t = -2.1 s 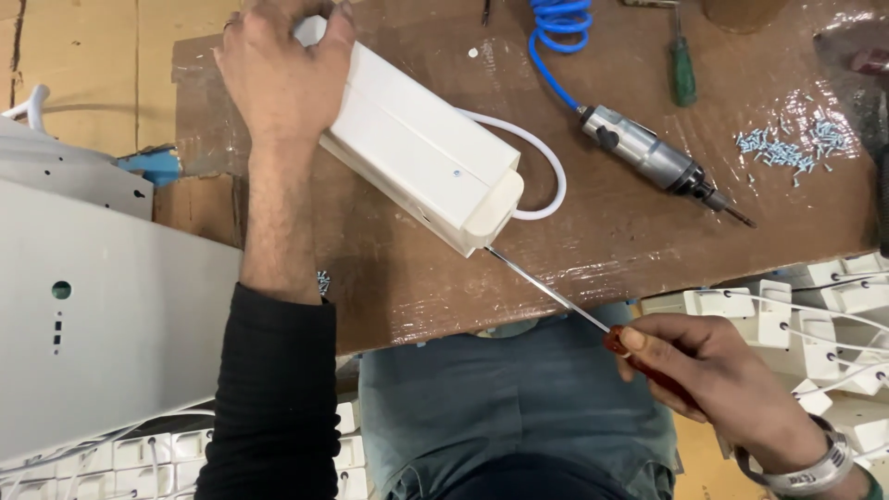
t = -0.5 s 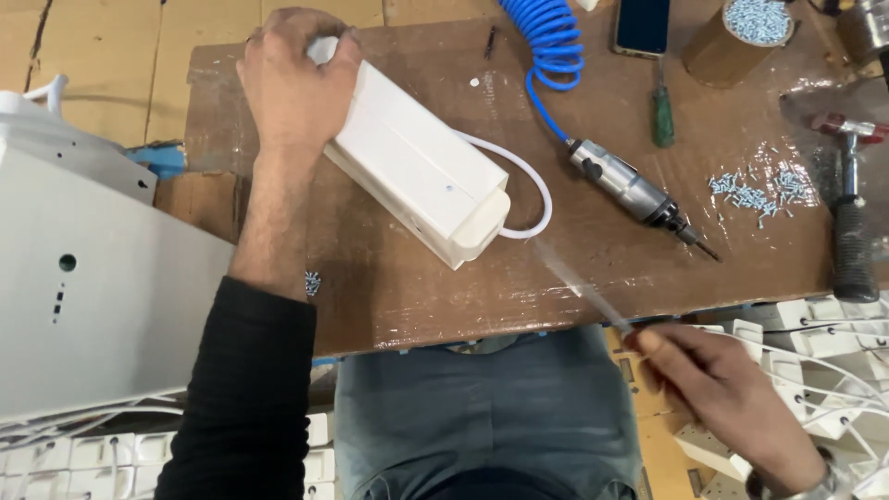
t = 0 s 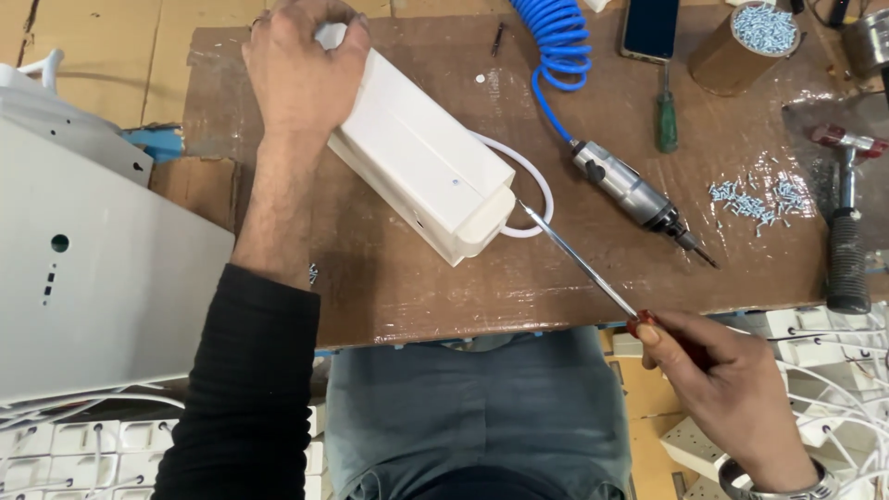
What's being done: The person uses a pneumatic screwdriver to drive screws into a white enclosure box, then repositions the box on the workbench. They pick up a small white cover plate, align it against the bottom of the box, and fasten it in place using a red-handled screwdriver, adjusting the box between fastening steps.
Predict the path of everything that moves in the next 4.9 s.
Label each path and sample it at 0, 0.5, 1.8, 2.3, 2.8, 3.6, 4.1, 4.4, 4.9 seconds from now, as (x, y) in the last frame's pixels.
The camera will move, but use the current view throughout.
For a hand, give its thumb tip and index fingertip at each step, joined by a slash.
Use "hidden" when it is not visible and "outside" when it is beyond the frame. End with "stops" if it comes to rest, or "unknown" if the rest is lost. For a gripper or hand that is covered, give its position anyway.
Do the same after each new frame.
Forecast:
red-handled screwdriver: (628, 312) (634, 305) (639, 299) (630, 318) (643, 295) (639, 295) (633, 292) (631, 269) (615, 228)
right hand: (644, 336)/(646, 320) (645, 335)/(659, 307) (652, 325)/(654, 310) (655, 322)/(633, 336) (659, 290)/(646, 317) (645, 319)/(635, 318) (650, 295)/(628, 309) (629, 298)/(639, 280) (490, 196)/(464, 233)

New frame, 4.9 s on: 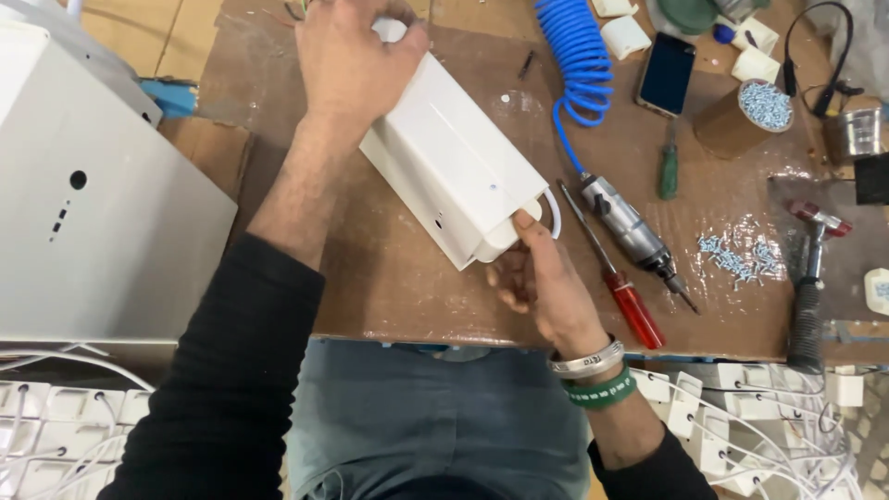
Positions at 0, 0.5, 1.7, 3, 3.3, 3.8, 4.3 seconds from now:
white enclosure box with cable: (447, 156) (453, 156) (610, 377) (732, 451) (732, 451) (732, 451) hidden
left hand: (418, 29)/(407, 22) (421, 27)/(410, 22) outside (669, 464)/(653, 434) (635, 455)/(627, 426) (585, 473)/(598, 439) outside
right hand: (526, 214)/(490, 245) (533, 213)/(493, 249) outside outside outside outside unknown

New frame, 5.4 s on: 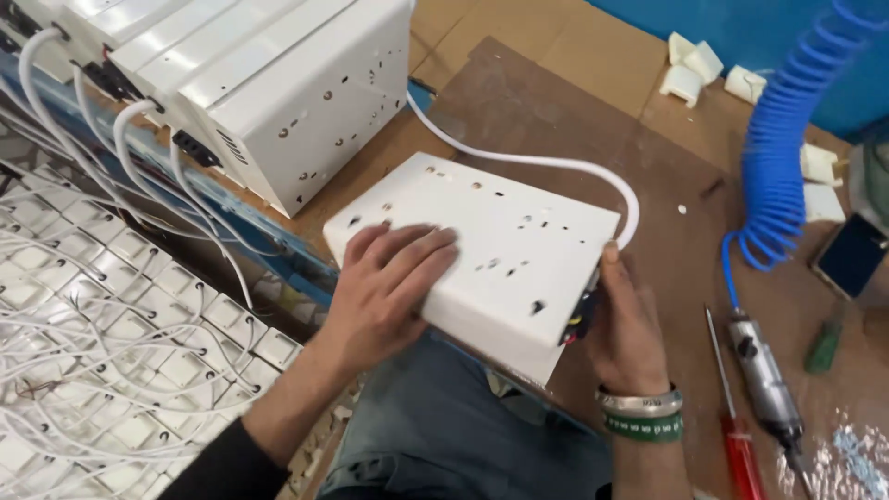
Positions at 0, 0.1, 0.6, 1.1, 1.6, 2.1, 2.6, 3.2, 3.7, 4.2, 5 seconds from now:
white enclosure box with cable: (472, 264) (505, 263) (658, 282) (729, 290) (708, 327) (693, 273) (724, 253) stops
small white cover plate: (822, 203) (822, 203) (822, 203) (822, 203) (822, 203) (822, 203) (822, 203) (858, 207) (695, 491) (621, 440) (619, 450)
left hand: (427, 291)/(452, 243) (456, 273)/(507, 231) (606, 266)/(702, 245) (674, 155)/(664, 136) (602, 205)/(605, 230) (634, 88)/(650, 133) (574, 322)/(567, 297) (575, 320)/(572, 304) outside/(659, 446) (613, 418)/(632, 410) (601, 405)/(633, 433)
right hand: (605, 251)/(585, 228) (633, 277)/(596, 258) (721, 386)/(728, 369) (853, 376)/(827, 336) outside/(812, 323) (712, 376)/(771, 367) (826, 233)/(825, 233) (874, 226)/(879, 223) outside/(697, 499) (737, 460)/(764, 449) (740, 462)/(769, 437)

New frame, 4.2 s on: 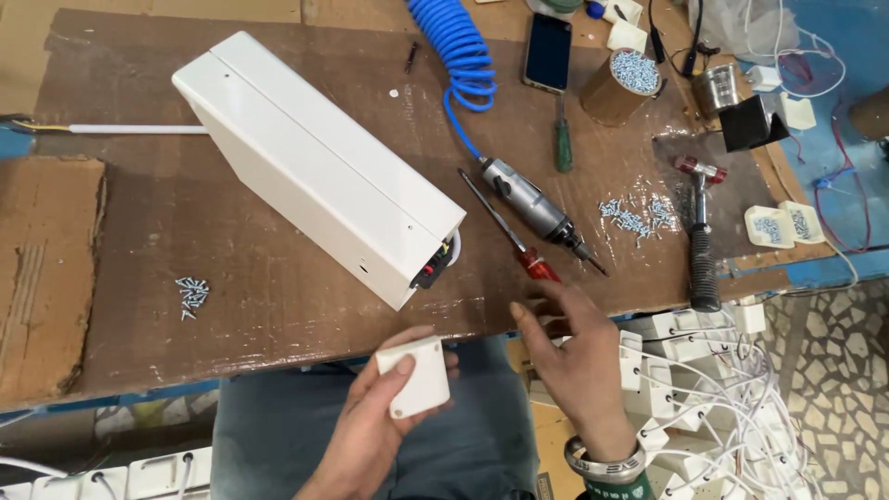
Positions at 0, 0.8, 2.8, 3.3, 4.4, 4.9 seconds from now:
small white cover plate: (414, 376) (423, 382) hidden (440, 407) hidden hidden
left hand: (406, 356)/(429, 329) (395, 350)/(444, 345) unknown
right hand: (516, 312)/(533, 285) (537, 299)/(543, 264) (603, 235)/(608, 222) (618, 247)/(624, 237) (612, 243)/(612, 241) (605, 244)/(616, 242)

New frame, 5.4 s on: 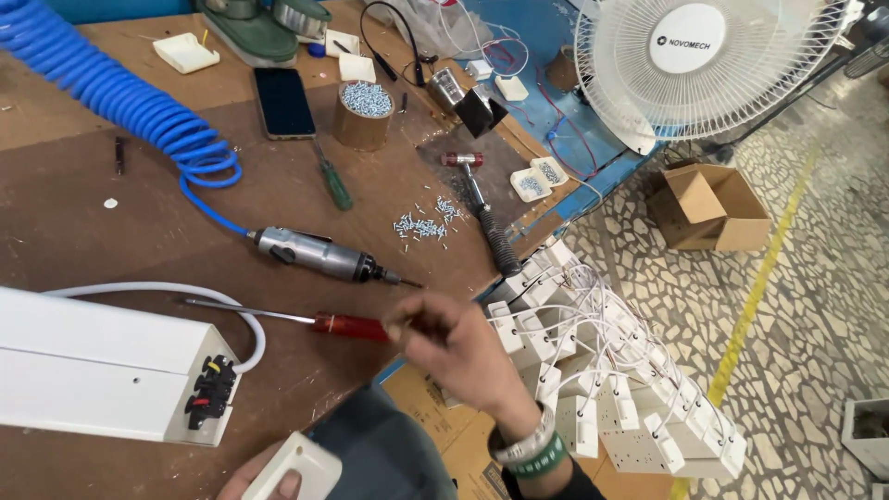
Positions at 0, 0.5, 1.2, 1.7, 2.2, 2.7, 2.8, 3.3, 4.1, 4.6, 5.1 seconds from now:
small white cover plate: hidden (304, 450) (314, 455) (315, 452) (295, 435) (254, 434) (253, 434) (288, 448) (294, 450) (293, 454) (257, 456)
right hand: (399, 333)/(392, 321) (354, 407)/(347, 391) (404, 301)/(397, 287) (421, 261)/(428, 249) (356, 411)/(353, 396) (295, 470)/(296, 459) (294, 467)/(297, 456) (307, 439)/(306, 384) (307, 447)/(296, 397) (309, 437)/(303, 401) (303, 443)/(295, 399)

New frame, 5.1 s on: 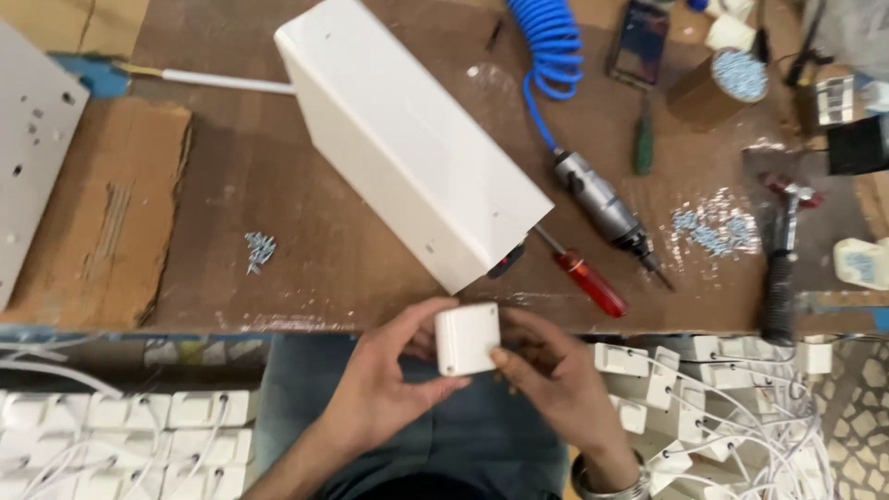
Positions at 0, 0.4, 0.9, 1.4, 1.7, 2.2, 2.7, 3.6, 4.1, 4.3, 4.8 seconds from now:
red-handled screwdriver: (569, 260) (569, 260) (569, 260) (561, 268) (588, 293) (650, 414) (638, 391) (635, 353) stops
small white cover plate: (468, 339) (489, 354) (487, 365) (481, 354) (491, 341) (502, 316) (507, 297) (503, 261) (502, 255) (497, 252) (489, 255)
left hand: (466, 385)/(453, 307) (487, 403)/(482, 327) (464, 352)/(493, 354) (469, 338)/(499, 358) (478, 341)/(499, 340) (495, 318)/(509, 317) (505, 312)/(504, 297) (493, 276)/(493, 263) (486, 265)/(484, 259) (481, 269)/(479, 262) (466, 279)/(477, 267)
right hand: (499, 357)/(505, 316) (514, 360)/(516, 319) (516, 362)/(504, 325) (569, 292)/(589, 257) (596, 327)/(600, 301) (674, 449)/(683, 415) (653, 429)/(667, 380) (649, 394)/(662, 349) (646, 389)/(658, 345) (647, 389)/(654, 349) (671, 383)/(671, 375)

